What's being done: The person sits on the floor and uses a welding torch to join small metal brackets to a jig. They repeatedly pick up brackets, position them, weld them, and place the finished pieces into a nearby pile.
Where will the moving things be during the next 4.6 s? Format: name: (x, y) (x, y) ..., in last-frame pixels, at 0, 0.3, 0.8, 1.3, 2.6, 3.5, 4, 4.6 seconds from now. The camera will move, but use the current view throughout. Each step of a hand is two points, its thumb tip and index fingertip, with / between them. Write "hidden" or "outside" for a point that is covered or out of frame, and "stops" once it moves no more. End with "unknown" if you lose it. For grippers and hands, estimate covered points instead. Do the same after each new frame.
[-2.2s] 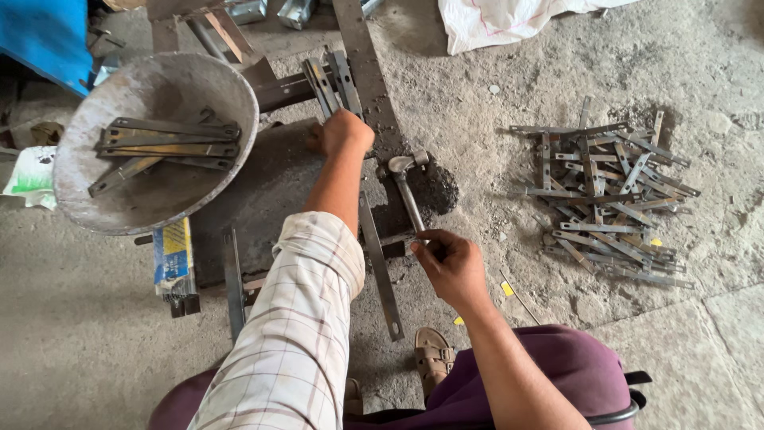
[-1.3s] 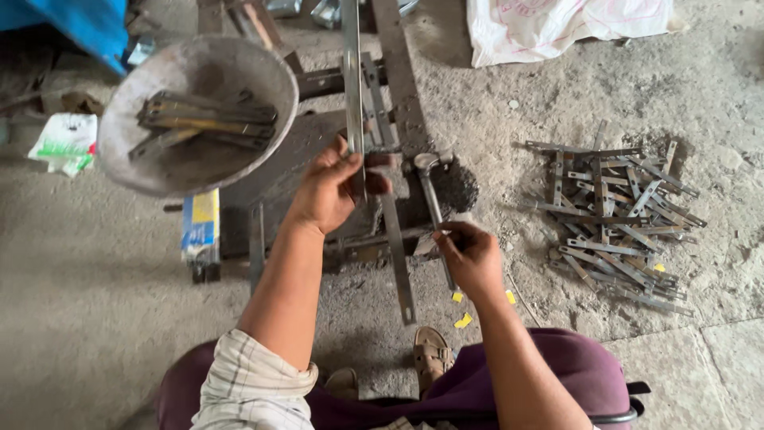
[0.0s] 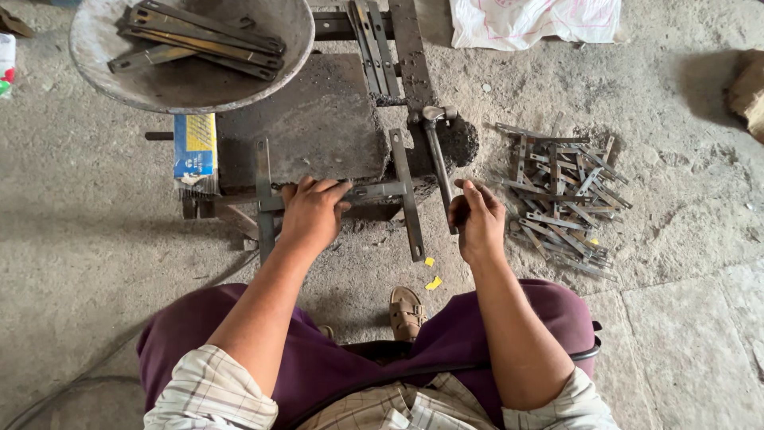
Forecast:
flat steel crossbar strip: (338, 195) (334, 198) (335, 198) (335, 193) (328, 190) (320, 184) stops
black welding electrode holder: hidden hidden hidden hidden hidden (704, 276) (515, 284) (504, 275)
left hand: (339, 204)/(346, 187) (342, 206)/(347, 188) (343, 206)/(350, 190) (287, 207)/(288, 145) (337, 226)/(341, 180) (336, 228)/(335, 180) (335, 221)/(333, 174) (337, 220)/(333, 175)
right hand: (470, 184)/(458, 183) (466, 184)/(455, 183) (464, 186)/(456, 183) (412, 193)/(416, 162) (575, 271)/(614, 256) (758, 288)/(678, 261) (466, 310)/(509, 295) (457, 303)/(498, 283)

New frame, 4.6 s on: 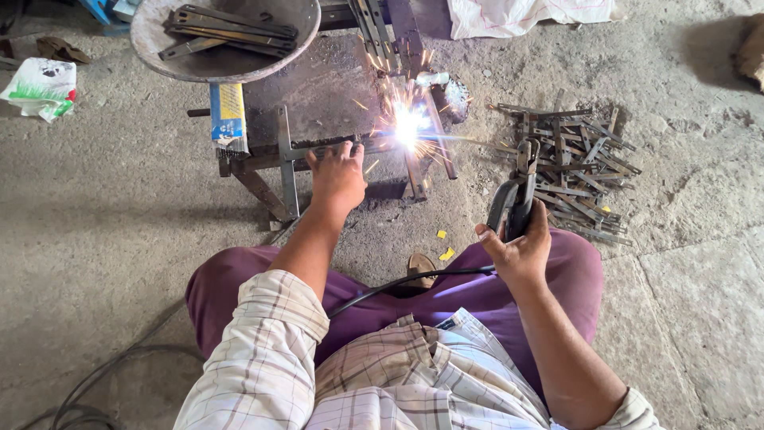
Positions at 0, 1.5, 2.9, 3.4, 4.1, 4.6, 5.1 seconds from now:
flat steel crossbar strip: (346, 148) (349, 147) (357, 146) stops
black welding electrode holder: (517, 197) (516, 198) (321, 250) (254, 246) (244, 243) (250, 240) (243, 239)
left hand: (364, 183)/(357, 144) (362, 181)/(360, 141) (371, 180)/(367, 143) (373, 179)/(373, 143) (378, 171)/(372, 136) (376, 167)/(368, 135) (375, 180)/(369, 140)
right hand: (479, 226)/(513, 209) (479, 227)/(510, 211) (344, 295)/(330, 235) (287, 295)/(252, 240) (285, 288)/(243, 240) (295, 286)/(252, 236) (285, 287)/(245, 237)

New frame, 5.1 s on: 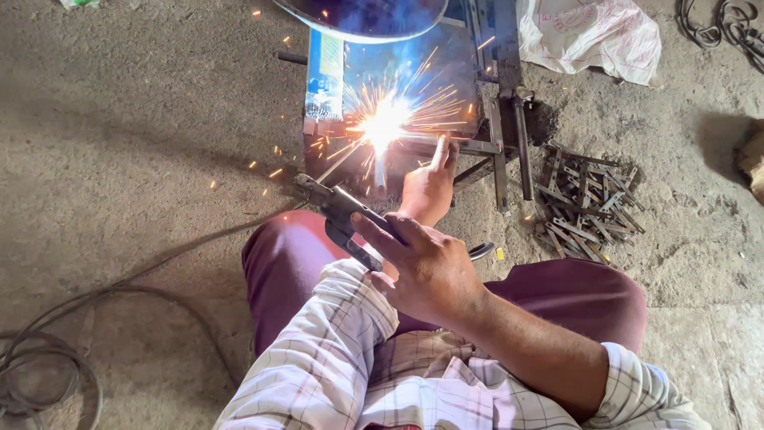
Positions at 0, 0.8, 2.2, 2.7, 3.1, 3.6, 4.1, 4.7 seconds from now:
flat steel crossbar strip: (437, 142) (434, 140) (404, 147) (436, 96) (414, 83) (420, 80) stops
dark slotted steel strip: (497, 153) (497, 153) (497, 153) (457, 159) (444, 150) (453, 146) stops
gray slotted steel strip: (381, 141) (381, 141) (381, 141) (457, 28) (415, 25) (423, 26) (412, 22) (423, 27)
black welding electrode holder: (346, 215) (350, 214) (578, 228) (576, 215) (543, 224) (534, 218) (522, 220) (521, 220)
left hand: (438, 184)/(449, 143) (435, 179)/(447, 142) (404, 153)/(406, 151) (447, 99)/(445, 89) (421, 97)/(423, 86) stops
right hand: (370, 278)/(358, 216) (372, 277)/(361, 210) (592, 227)/(571, 221) (548, 231)/(578, 210) (515, 245)/(556, 208) (504, 244)/(546, 205) (492, 246)/(536, 206) (490, 247)/(536, 206)

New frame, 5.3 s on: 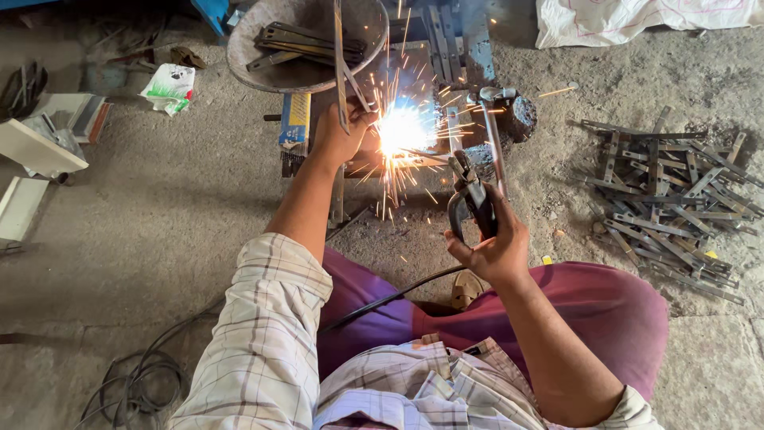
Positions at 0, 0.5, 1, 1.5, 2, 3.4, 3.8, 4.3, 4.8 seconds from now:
flat steel crossbar strip: (362, 102) (372, 131) (353, 120) (357, 115) (360, 111) (364, 107) (356, 115) (393, 167) (592, 184)
dark slotted steel strip: (392, 150) (350, 118) (305, 84) (318, 78) (328, 68) (334, 67) (311, 78) (341, 114) hidden
gray slotted steel strip: (340, 63) (370, 113) (398, 158) (398, 160) (397, 156) (399, 158) (403, 150) (452, 214) (655, 200)
black welding electrode holder: (475, 201) (529, 187) (509, 194) (477, 200) (473, 201) (475, 200) (604, 184) hidden hidden
left hand: (374, 117)/(367, 113) (378, 122)/(370, 110) (367, 134)/(367, 135) (372, 129)/(367, 130) (370, 128)/(371, 125) (380, 124)/(377, 123) (381, 129)/(373, 134) (399, 190)/(417, 177) (551, 185)/(553, 172)
right hand: (450, 234)/(488, 184) (496, 207)/(538, 175) (478, 221)/(519, 179) (452, 229)/(491, 183) (448, 234)/(485, 183) (449, 234)/(485, 183) (573, 200)/(603, 176) (660, 368)/(616, 356) (665, 391)/(654, 404)

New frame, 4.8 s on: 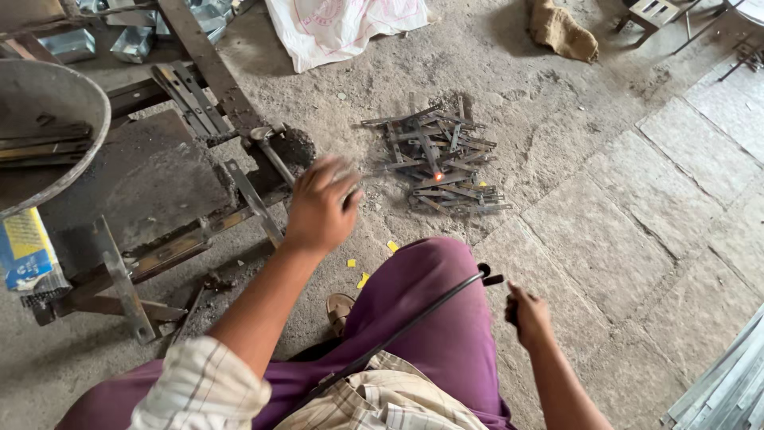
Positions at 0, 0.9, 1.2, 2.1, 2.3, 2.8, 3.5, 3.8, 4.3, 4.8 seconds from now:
rusty yellowish steel strip: hidden hidden hidden hidden hidden (69, 159) (170, 156) (260, 204) (197, 239) (186, 254)
plain gray steel strip: hidden hidden (21, 172) (24, 171) (31, 163) (42, 169) (144, 166) (257, 223) (326, 165) (312, 167)
left hand: (360, 189)/(356, 178) (354, 273)/(351, 249) (348, 265)/(347, 257) (358, 254)/(346, 220) (356, 252)/(346, 220) (355, 254)/(348, 231) (259, 219)/(285, 219) (288, 228)/(293, 222) (215, 292)/(185, 272) (204, 288)/(173, 276)
right hand: (512, 285)/(512, 298) (151, 208)/(156, 190) (108, 179)/(105, 158) (114, 171)/(86, 133) (112, 169)/(82, 140) (119, 173)/(82, 137) (218, 172)/(210, 138) (313, 233)/(304, 210) (356, 210)/(348, 197) (341, 219)/(336, 202)

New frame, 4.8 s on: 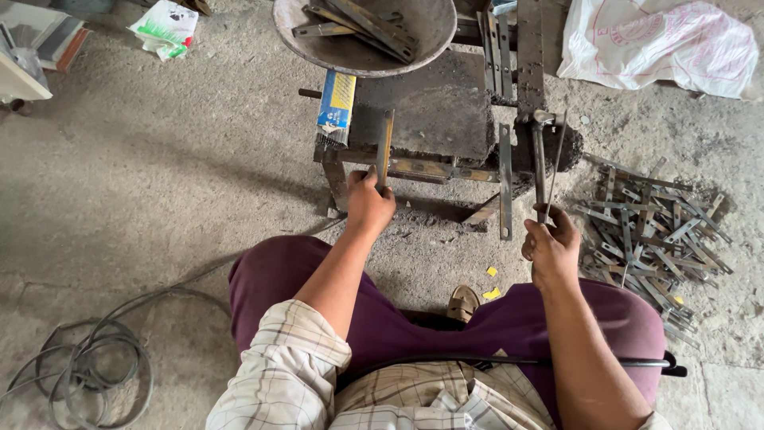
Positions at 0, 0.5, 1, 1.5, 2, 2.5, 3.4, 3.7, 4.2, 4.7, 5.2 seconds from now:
rusty yellowish steel strip: (384, 155) (387, 155) (385, 155) (378, 165) (384, 167) (383, 170) (397, 172) stops
plain gray steel strip: (556, 167) (542, 167) (540, 171) (546, 173) (541, 176) (527, 182) (502, 181) (502, 182) (505, 190) (499, 186) (498, 189)
left hand: (385, 189)/(374, 164) (386, 189)/(374, 163) (391, 190)/(376, 167) (382, 221)/(350, 228) (389, 225)/(370, 223) (392, 233)/(363, 232) (416, 282)/(385, 269) (421, 282)/(386, 271) (409, 279)/(386, 274) (420, 285)/(394, 272) (439, 281)/(414, 277)
right hand: (527, 222)/(533, 207) (518, 223)/(524, 208) (521, 217)/(525, 202) (535, 215)/(539, 197) (529, 217)/(538, 199) (518, 220)/(526, 208) (495, 213)/(508, 197) (499, 214)/(511, 199) (505, 213)/(519, 207) (483, 244)/(508, 264) (483, 242)/(511, 247)

